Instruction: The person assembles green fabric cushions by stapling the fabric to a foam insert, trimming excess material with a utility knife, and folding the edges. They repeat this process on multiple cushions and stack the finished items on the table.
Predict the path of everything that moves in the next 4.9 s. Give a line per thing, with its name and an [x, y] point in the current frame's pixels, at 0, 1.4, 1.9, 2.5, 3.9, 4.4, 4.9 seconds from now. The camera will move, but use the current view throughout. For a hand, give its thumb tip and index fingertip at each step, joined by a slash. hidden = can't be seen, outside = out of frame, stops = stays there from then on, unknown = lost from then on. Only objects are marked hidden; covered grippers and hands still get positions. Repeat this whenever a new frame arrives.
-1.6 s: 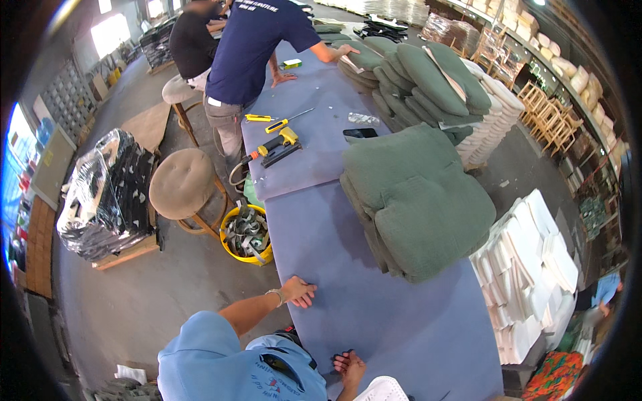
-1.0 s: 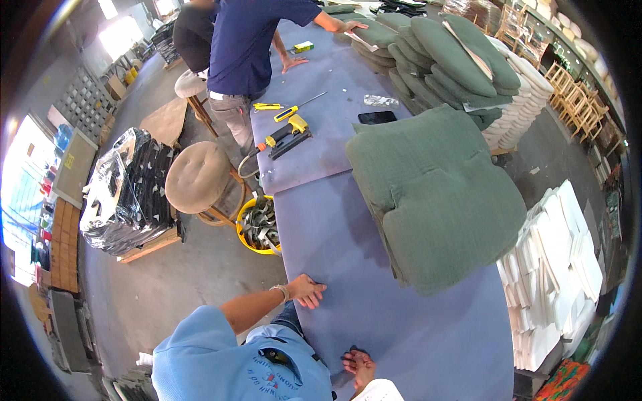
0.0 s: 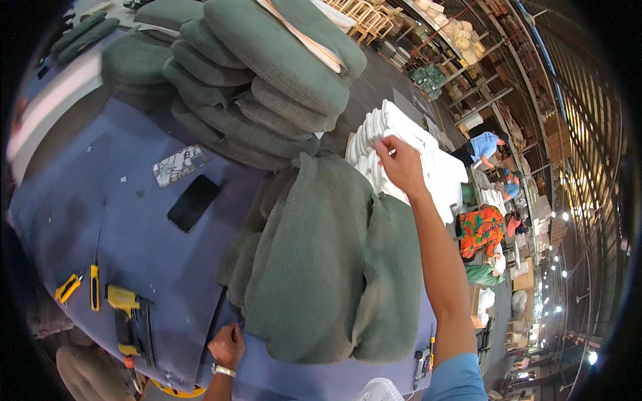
green fabric cushion: [319, 36] [518, 210] [495, 349] [502, 389] [449, 386] [453, 387] [431, 373]
left hand: [236, 330]/[234, 329] [233, 318]/[230, 317] [230, 313]/[228, 310] [332, 342]/[341, 338] [474, 365]/[465, 362] [482, 374]/[476, 371] [484, 349]/[472, 349]
right hand: [377, 146]/[381, 149] [584, 174]/[584, 185] [541, 311]/[543, 315] [513, 370]/[520, 370] outside/[478, 394] [465, 398]/[472, 383] [424, 365]/[425, 361]

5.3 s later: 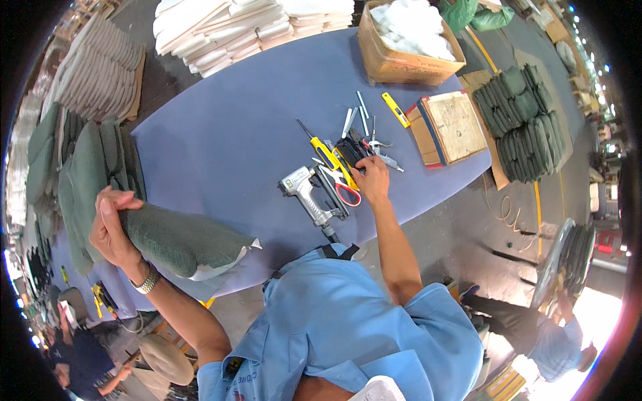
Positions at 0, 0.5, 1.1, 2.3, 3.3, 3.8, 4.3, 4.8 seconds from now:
green fabric cushion: [185, 241] [181, 259] [179, 264] [154, 232] [160, 225] stops
yellow utility knife: [344, 170] [344, 170] [398, 168] [338, 175] [246, 252] [249, 264] [236, 270] [240, 274]
red-handled pliers: [365, 148] [365, 148] [365, 148] [365, 148] [365, 148] [361, 142] [286, 212] [270, 236]
small black plastic case: [351, 152] [396, 134] stops
left hand: [104, 203]/[125, 196] [94, 258]/[116, 243] [97, 287]/[107, 266] [107, 216]/[99, 199] [263, 237]/[263, 230] [266, 240]/[258, 224] [253, 255]/[252, 241] [252, 264]/[257, 257]
right hand: [355, 170]/[361, 164] [363, 157]/[368, 148] [384, 172]/[392, 165] [332, 172]/[327, 176] [367, 160]/[372, 139] [372, 164]/[358, 155] [283, 224]/[275, 207] [276, 249]/[263, 226]

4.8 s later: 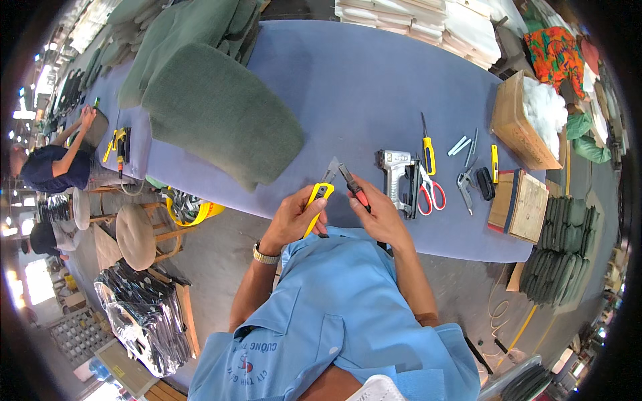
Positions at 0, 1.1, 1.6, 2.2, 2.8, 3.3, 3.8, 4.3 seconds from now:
yellow utility knife: [318, 200] [328, 196] [326, 197] [396, 187] [458, 239] [442, 250] [422, 234] [355, 175]
red-handled pliers: [354, 187] [366, 191] [359, 204] [431, 296] [485, 261] [465, 266] [461, 232] [458, 212]
left hand: [324, 200]/[328, 198] [333, 197]/[335, 198] [331, 199]/[338, 197] [407, 188]/[409, 188] [463, 244]/[458, 239] [449, 253]/[443, 248] [428, 239]/[423, 237] [364, 182]/[366, 175]
right hand: [353, 202]/[353, 176] [360, 203]/[365, 180] [347, 212]/[348, 197] [421, 289]/[425, 286] [474, 252]/[472, 250] [454, 254]/[451, 253] [442, 219]/[449, 215] [369, 201]/[370, 186]

